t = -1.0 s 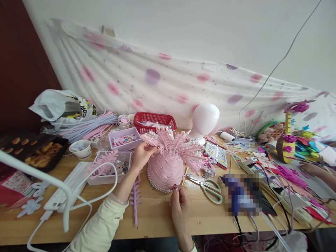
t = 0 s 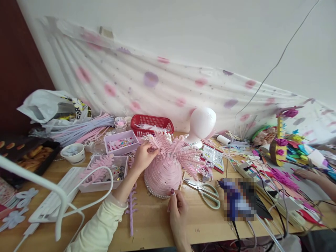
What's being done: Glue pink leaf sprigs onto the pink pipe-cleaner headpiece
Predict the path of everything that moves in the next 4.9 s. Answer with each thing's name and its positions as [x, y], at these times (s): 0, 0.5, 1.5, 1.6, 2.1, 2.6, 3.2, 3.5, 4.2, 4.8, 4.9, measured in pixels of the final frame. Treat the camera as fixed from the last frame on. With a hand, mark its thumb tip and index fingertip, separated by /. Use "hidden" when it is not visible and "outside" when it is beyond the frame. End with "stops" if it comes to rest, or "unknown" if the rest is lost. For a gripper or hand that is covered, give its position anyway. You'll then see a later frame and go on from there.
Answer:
pink leaf sprig: [155, 143] [153, 142] [150, 176] [150, 175] [154, 140] [155, 141] [158, 140] [157, 138] [175, 144] [171, 141] [173, 141]
left hand: [157, 151]/[153, 154] [156, 151]/[150, 156] [160, 184]/[155, 184] [161, 186]/[156, 185] [158, 146]/[153, 140] [158, 147]/[154, 141] [155, 145]/[150, 146] [155, 142]/[148, 145] [167, 148]/[160, 149] [167, 144]/[162, 146] [168, 144]/[163, 146]
right hand: [173, 192]/[170, 203] [176, 190]/[172, 200] [160, 195]/[152, 201] [160, 198]/[152, 206] [169, 191]/[163, 191] [170, 193]/[165, 196] [169, 193]/[164, 198] [169, 193]/[164, 198] [169, 193]/[164, 200] [168, 195]/[162, 197] [168, 194]/[162, 197]

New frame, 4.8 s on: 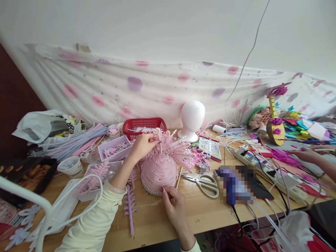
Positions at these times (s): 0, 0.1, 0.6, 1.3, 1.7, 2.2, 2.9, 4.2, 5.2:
pink leaf sprig: [160, 139] [161, 139] [161, 139] [152, 143] [161, 142] [162, 141] [153, 179] [152, 196] hidden
left hand: [156, 143]/[151, 146] [157, 142]/[151, 145] [158, 140]/[157, 142] [149, 146]/[145, 148] [158, 143]/[155, 145] [158, 141]/[158, 140] [152, 181]/[149, 181] [163, 209]/[159, 198] unknown
right hand: [164, 191]/[159, 194] [163, 190]/[159, 194] [163, 191]/[159, 194] [192, 206]/[187, 218] [217, 215]/[211, 221] [208, 212]/[204, 220] [161, 195]/[156, 205] [164, 212]/[161, 223] [169, 197]/[173, 216]

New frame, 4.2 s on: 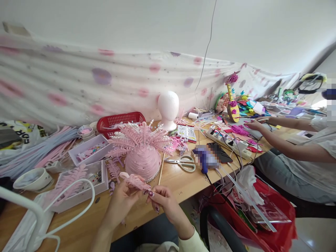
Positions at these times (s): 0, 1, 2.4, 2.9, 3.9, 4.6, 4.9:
pink leaf sprig: [137, 183] hidden [138, 131] [140, 131] [139, 129] [137, 140] [136, 146]
right hand: [150, 192]/[148, 203] [155, 181]/[160, 195] [160, 176]/[166, 190] [160, 175]/[166, 189] [161, 174]/[166, 188] stops

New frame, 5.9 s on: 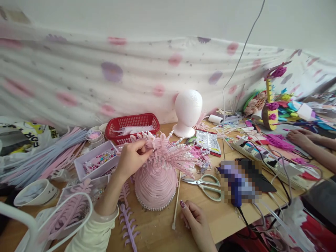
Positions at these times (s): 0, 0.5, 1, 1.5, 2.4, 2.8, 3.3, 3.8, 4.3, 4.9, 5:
pink leaf sprig: [153, 144] [153, 144] [153, 144] [154, 146] [155, 148] [154, 148] [154, 146] [158, 147] [159, 148] [162, 146] [162, 146]
left hand: [150, 150]/[141, 156] [150, 150]/[140, 155] [151, 150]/[142, 156] [151, 150]/[143, 156] [152, 155]/[146, 155] [150, 153]/[143, 156] [150, 153]/[144, 156] [153, 153]/[146, 158] [154, 151]/[153, 156] [161, 151]/[164, 154] [161, 151]/[164, 153]

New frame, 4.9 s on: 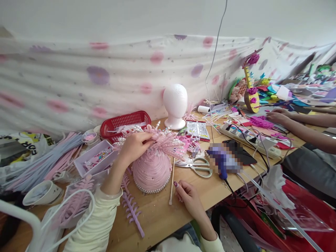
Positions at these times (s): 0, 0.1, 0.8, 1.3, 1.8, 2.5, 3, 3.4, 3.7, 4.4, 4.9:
pink leaf sprig: [153, 136] [152, 136] [152, 134] [142, 143] [139, 142] [141, 139] [145, 137] [150, 135] [150, 135] [147, 134] [146, 133]
left hand: [152, 140]/[155, 142] [152, 140]/[155, 142] [153, 140]/[149, 139] [144, 149]/[147, 146] [132, 146]/[136, 145] [147, 147]/[143, 151] [147, 146]/[143, 151] stops
right hand: [175, 182]/[180, 196] [175, 182]/[179, 196] [161, 132]/[164, 127] [142, 140]/[146, 142] [142, 133]/[147, 135] [138, 129]/[144, 130] [137, 127]/[141, 127] [139, 121]/[141, 122] [161, 133]/[158, 138] [151, 142]/[152, 141] [151, 140]/[150, 140]

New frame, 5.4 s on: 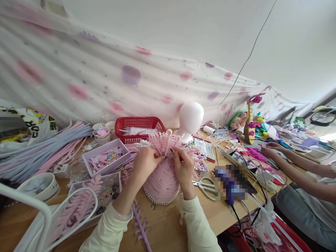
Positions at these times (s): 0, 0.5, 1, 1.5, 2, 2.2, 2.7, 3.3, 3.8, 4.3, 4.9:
pink leaf sprig: [167, 142] [167, 142] [167, 142] [169, 144] [188, 159] [206, 189] [182, 201] [166, 241] [186, 228] [151, 180] [143, 155]
pink pipe-cleaner headpiece: [162, 172] [162, 172] [162, 172] [162, 172] [162, 172] [162, 172] [164, 169] [171, 179] [202, 192] [202, 192] [166, 191]
left hand: [164, 155]/[160, 161] [164, 152]/[160, 159] [163, 153]/[160, 158] [163, 155]/[163, 154] [161, 169]/[162, 168] [153, 178]/[150, 172] [154, 172]/[151, 168] [160, 159]/[163, 159] [156, 214]/[162, 186] [156, 172]/[151, 169] [145, 140]/[146, 140]
right hand: [175, 152]/[171, 150] [176, 153]/[174, 151] [180, 155]/[178, 154] [186, 161]/[184, 157] [200, 158]/[192, 161] [206, 174]/[197, 172] [186, 187]/[177, 185] [169, 218]/[158, 210] [190, 211]/[183, 219] [205, 178]/[198, 173] [188, 188]/[185, 178]

